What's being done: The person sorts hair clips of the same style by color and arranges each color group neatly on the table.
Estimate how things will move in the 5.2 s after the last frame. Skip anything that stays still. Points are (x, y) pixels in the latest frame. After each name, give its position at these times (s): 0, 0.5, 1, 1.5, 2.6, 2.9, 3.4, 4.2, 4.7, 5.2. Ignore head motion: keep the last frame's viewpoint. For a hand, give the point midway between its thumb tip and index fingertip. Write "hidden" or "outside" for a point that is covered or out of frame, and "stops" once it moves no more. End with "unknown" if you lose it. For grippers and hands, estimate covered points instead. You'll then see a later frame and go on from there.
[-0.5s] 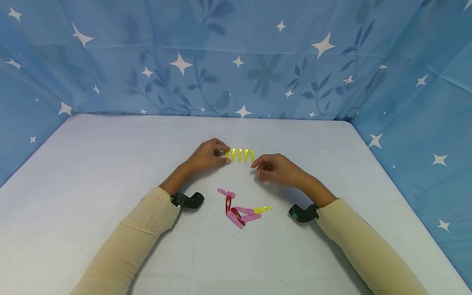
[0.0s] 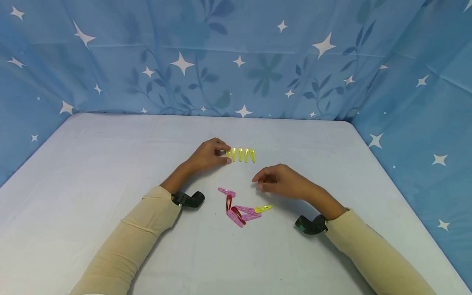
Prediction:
yellow hair clip: (263, 209) (263, 209) (258, 208) (259, 206) (270, 183) (271, 177) (268, 164) (262, 158) stops
right hand: (260, 187) (264, 202) (261, 207) (262, 208) (271, 182) (272, 175) (270, 162) (264, 154) stops

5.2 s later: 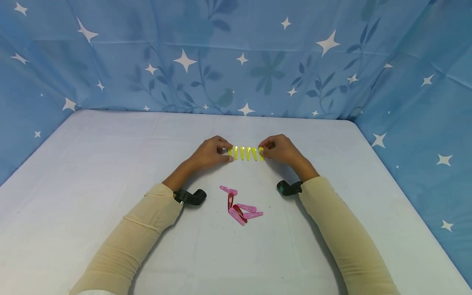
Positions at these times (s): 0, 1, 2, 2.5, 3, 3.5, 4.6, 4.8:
pink hair clip: (229, 190) (229, 190) (229, 190) (229, 190) (229, 190) (231, 189) (229, 177) (229, 175)
pink hair clip: (248, 208) (248, 208) (248, 208) (248, 208) (248, 208) (245, 206) (247, 192) (245, 187)
right hand: (265, 151) (266, 148) (257, 171) (255, 186) (247, 203) (246, 206) (250, 192) (249, 188)

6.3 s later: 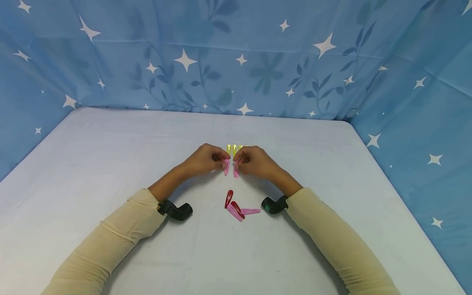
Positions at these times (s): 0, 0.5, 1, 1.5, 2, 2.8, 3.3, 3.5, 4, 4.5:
pink hair clip: (251, 211) (251, 211) (251, 211) (251, 211) (251, 211) (245, 211) (247, 209) (246, 204) (247, 185) (246, 175)
right hand: (240, 165) (238, 164) (241, 164) (248, 178) (248, 197) (247, 210) (249, 211) (249, 208) (249, 187) (248, 173)

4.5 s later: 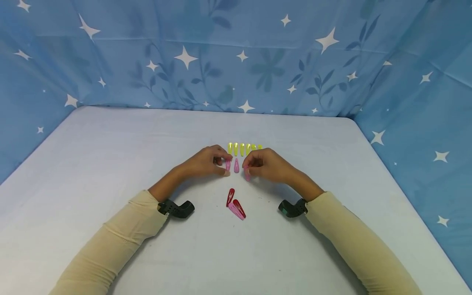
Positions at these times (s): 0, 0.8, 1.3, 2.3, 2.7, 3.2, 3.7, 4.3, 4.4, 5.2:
pink hair clip: (236, 211) (236, 211) (236, 211) (236, 211) (236, 211) (236, 211) (239, 215) (237, 212) (236, 210) (246, 182)
right hand: (249, 171) (246, 161) (247, 161) (245, 174) (237, 193) (232, 207) (235, 210) (239, 205) (239, 203) (247, 176)

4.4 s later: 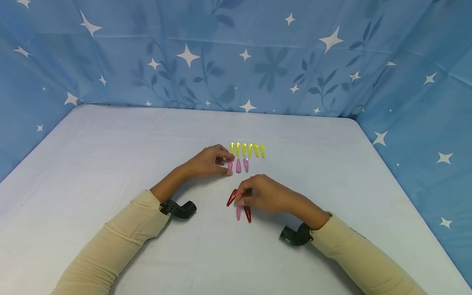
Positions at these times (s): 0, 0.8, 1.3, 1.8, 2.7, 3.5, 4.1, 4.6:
pink hair clip: (239, 211) (249, 183) (253, 175) (254, 172) (249, 165) (251, 165) (250, 160) (250, 160)
left hand: (236, 166) (236, 166) (236, 166) (236, 166) (236, 166) (236, 166) (237, 160) (244, 178)
right hand: (241, 204) (250, 176) (256, 169) (258, 166) (254, 161) (257, 160) (253, 166) (255, 180)

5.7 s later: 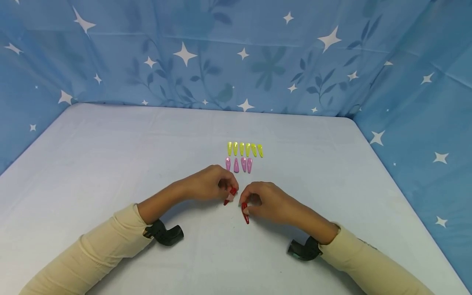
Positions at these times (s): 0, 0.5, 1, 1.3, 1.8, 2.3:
red hair clip: (230, 196) (233, 191) (228, 186) stops
red hair clip: (245, 213) (244, 201) (240, 186) stops
left hand: (237, 196) (237, 187) (233, 183) stops
right hand: (247, 210) (245, 197) (242, 182) stops

